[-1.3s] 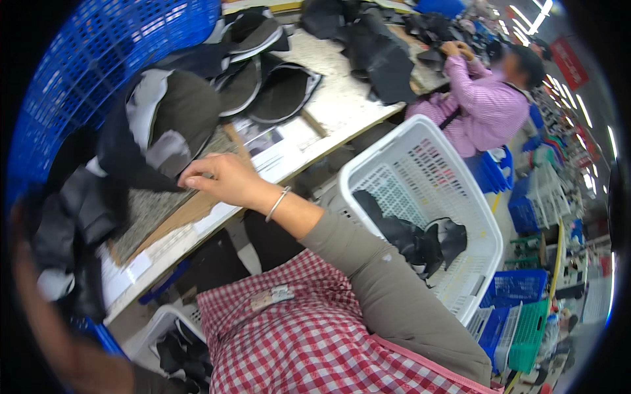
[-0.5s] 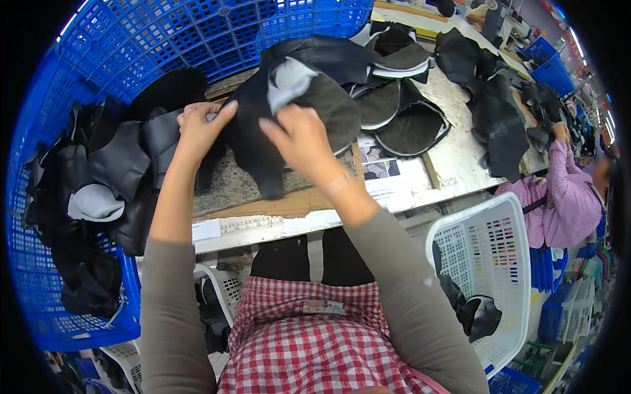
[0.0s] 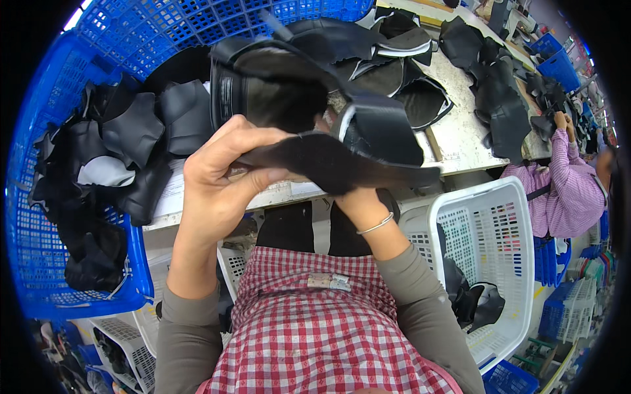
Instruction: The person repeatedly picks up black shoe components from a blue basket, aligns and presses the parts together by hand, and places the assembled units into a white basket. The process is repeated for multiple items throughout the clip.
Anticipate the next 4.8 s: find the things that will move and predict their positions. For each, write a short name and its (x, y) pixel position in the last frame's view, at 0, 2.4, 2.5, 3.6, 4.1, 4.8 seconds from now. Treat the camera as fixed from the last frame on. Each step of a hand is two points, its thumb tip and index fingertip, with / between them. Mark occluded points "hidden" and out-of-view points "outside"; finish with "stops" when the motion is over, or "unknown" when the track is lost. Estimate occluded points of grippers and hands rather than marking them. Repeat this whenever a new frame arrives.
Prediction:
black leather boot upper with olive and grey lining: (320, 118) (296, 165) (295, 166) (290, 182) (296, 164) (306, 161)
left hand: (278, 172)/(281, 139) (262, 213)/(279, 202) (263, 214)/(280, 203) (269, 230)/(272, 210) (266, 155)/(263, 129) (293, 183)/(316, 179)
right hand: (322, 164)/(318, 145) (336, 182)/(325, 201) (337, 173)/(323, 189) (320, 205)/(312, 198) (316, 175)/(313, 159) (319, 160)/(317, 153)

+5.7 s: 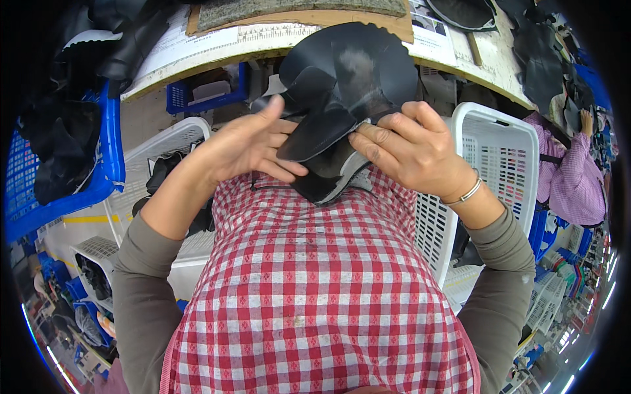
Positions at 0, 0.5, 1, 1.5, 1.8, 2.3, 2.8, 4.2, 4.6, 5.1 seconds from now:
black leather boot upper with olive and grey lining: (343, 103) (339, 95) (331, 96) (333, 95) (335, 96) (335, 92) (344, 120) (368, 118) (362, 120) (348, 120)
left hand: (284, 99)/(306, 134) (302, 94)/(307, 68) (334, 132)/(337, 123) (329, 126)/(337, 117) (329, 128)/(338, 120) (336, 117)/(338, 112) (315, 93)/(328, 92) (344, 103)/(342, 75) (361, 100)/(352, 90) (321, 55)/(320, 58)
right hand: (374, 147)/(362, 135) (362, 137)/(356, 132) (352, 135)/(361, 129) (345, 129)/(361, 130) (346, 127)/(360, 131) (353, 110)/(367, 96) (376, 136)/(395, 134) (362, 115)/(377, 108) (367, 111)/(391, 114) (361, 115)/(384, 117)

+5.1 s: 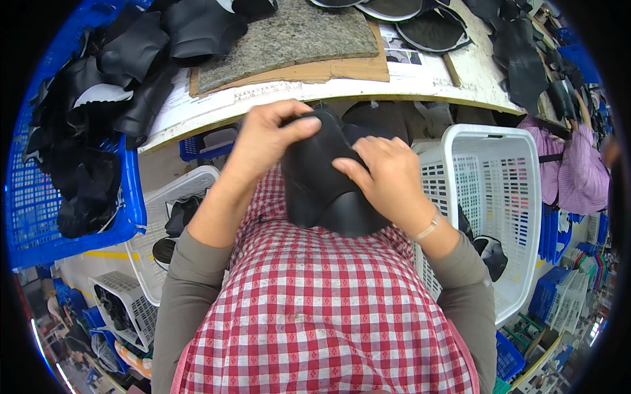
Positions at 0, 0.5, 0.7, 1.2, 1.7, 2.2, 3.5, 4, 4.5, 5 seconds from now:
black leather boot upper with olive and grey lining: (333, 172) (269, 176) (317, 172) (299, 169) (307, 146) (311, 153) (324, 153) (312, 154) (311, 165) (313, 165)
left hand: (304, 116)/(305, 118) (252, 103)/(269, 102) (213, 104)/(239, 85) (273, 112)/(269, 121) (294, 174)/(308, 142) (280, 187)/(285, 176) (304, 140)/(314, 123) (290, 193)/(303, 189) (324, 149)/(323, 149) (304, 151)/(309, 147)
right hand: (344, 167)/(365, 165) (322, 163)/(315, 140) (367, 161)/(362, 142) (356, 173)/(356, 155) (358, 154)/(349, 141) (372, 188)/(369, 172) (343, 158)/(335, 155) (331, 159)/(322, 148) (333, 164)/(331, 161) (330, 162)/(331, 143)

